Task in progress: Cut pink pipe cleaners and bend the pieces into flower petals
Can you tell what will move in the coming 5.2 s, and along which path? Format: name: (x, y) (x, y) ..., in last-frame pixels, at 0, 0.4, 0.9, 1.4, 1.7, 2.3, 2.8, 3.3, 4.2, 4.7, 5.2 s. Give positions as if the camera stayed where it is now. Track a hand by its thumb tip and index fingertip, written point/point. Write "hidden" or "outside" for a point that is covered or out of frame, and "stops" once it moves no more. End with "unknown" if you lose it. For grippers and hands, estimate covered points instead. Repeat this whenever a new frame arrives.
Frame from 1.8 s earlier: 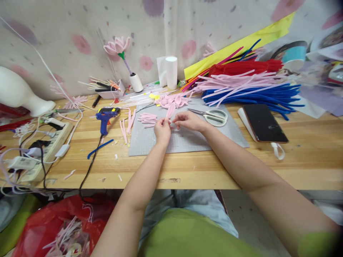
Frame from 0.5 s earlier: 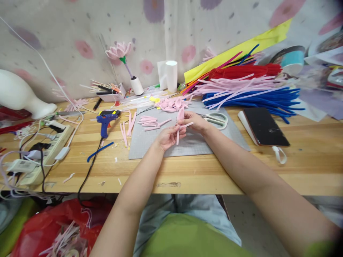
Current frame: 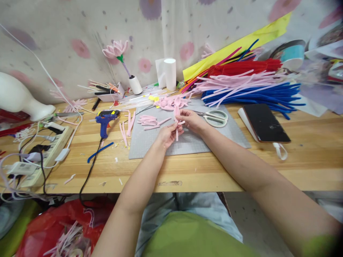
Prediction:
pink pipe cleaner petal: (177, 119) (173, 119) (177, 117) (177, 117) (176, 117) (176, 115) (172, 119) (173, 120) (170, 119) (171, 116) (178, 117)
left hand: (178, 124)/(180, 123) (173, 123)/(175, 121) (179, 122)/(181, 123) (177, 122)/(179, 124) (176, 121)/(178, 124) (175, 121)/(178, 122) (180, 123)/(180, 122) (178, 120)/(178, 122) (175, 119)/(174, 122) (173, 121)/(173, 125) (180, 126)/(179, 127)
right hand: (176, 118)/(177, 116) (176, 121)/(174, 112) (175, 119)/(179, 116) (174, 119)/(179, 116) (175, 119)/(179, 117) (176, 117)/(172, 117) (173, 119)/(170, 122) (176, 121)/(171, 119) (176, 121)/(179, 124) (174, 121)/(178, 124) (176, 121)/(179, 121)

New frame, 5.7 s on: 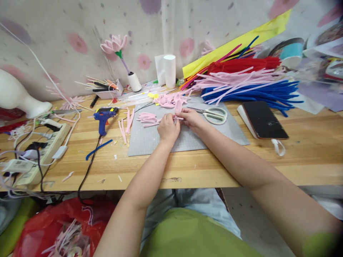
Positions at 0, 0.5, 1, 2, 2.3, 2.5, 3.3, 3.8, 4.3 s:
pink pipe cleaner petal: (178, 111) (177, 111) (178, 111) (176, 113) (169, 114) (168, 112) (176, 113) (181, 112) (178, 114)
left hand: (177, 119)/(176, 118) (175, 117)/(176, 119) (176, 115)/(177, 119) (181, 117)/(178, 122) (174, 116)/(172, 120) (173, 114)/(172, 117) (184, 123)/(180, 121) (179, 123)/(174, 113) (175, 121)/(170, 117)

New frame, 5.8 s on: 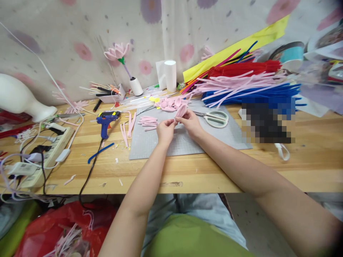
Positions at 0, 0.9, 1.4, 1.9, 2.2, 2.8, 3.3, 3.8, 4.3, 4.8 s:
pink pipe cleaner petal: (181, 114) (176, 120) (167, 118) (168, 123) (169, 122) (169, 123) (168, 123) (169, 123) (169, 125) (173, 125)
left hand: (178, 121)/(177, 121) (184, 129)/(180, 132) (174, 120)/(171, 124) (169, 120)/(168, 121) (173, 123)/(172, 122) (176, 124)/(173, 122) (172, 123)/(170, 121) (170, 121)/(170, 121) (170, 120)/(171, 122) (177, 126)/(174, 120)
right hand: (175, 118)/(180, 116) (173, 122)/(177, 120) (172, 122)/(171, 122) (172, 123)/(174, 127) (174, 119)/(176, 124) (175, 120)/(176, 125) (174, 122)/(176, 126) (174, 123)/(176, 126) (170, 126)/(175, 132) (175, 125)/(177, 124)

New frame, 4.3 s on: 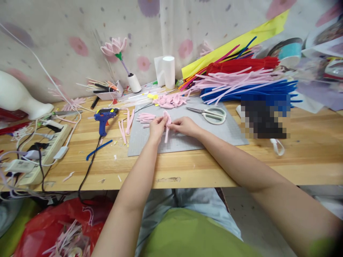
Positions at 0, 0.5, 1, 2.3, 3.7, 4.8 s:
pink pipe cleaner petal: (168, 122) (172, 122) (174, 120) (176, 124) (173, 118) (174, 119)
left hand: (168, 117)/(169, 119) (176, 122)/(172, 117) (178, 120)/(177, 121) (178, 124)/(178, 128) (173, 121)/(174, 124) (175, 121)/(174, 115)
right hand: (168, 123)/(173, 129) (173, 122)/(175, 121) (174, 117)/(178, 120) (178, 113)/(179, 115) (176, 120)/(173, 117) (176, 115)/(178, 118)

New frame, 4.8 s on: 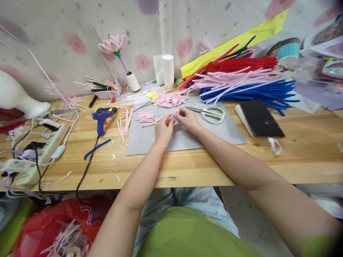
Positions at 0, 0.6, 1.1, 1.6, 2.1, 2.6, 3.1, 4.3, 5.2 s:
left hand: (174, 120)/(173, 115) (174, 121)/(176, 118) (178, 121)/(176, 122) (178, 124)/(176, 120) (178, 125)/(176, 119) (174, 120)/(171, 117) (176, 121)/(173, 118) (172, 118)/(173, 121) (172, 119)/(173, 121)

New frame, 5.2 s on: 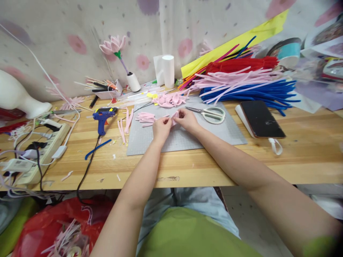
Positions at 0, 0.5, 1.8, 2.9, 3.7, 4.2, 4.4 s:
pink pipe cleaner petal: (174, 118) (175, 117) (175, 116) (174, 120) (170, 124) (173, 122) (173, 120)
left hand: (172, 119)/(173, 122) (172, 119)/(173, 122) (171, 119)/(171, 120) (178, 123)/(177, 123) (178, 123)/(176, 125) (176, 116)/(176, 121) (179, 117)/(178, 120)
right hand: (174, 118)/(175, 117) (175, 119)/(175, 117) (173, 119)/(174, 112) (172, 114)/(174, 118) (172, 119)/(172, 122) (174, 113)/(177, 119) (174, 111)/(176, 118)

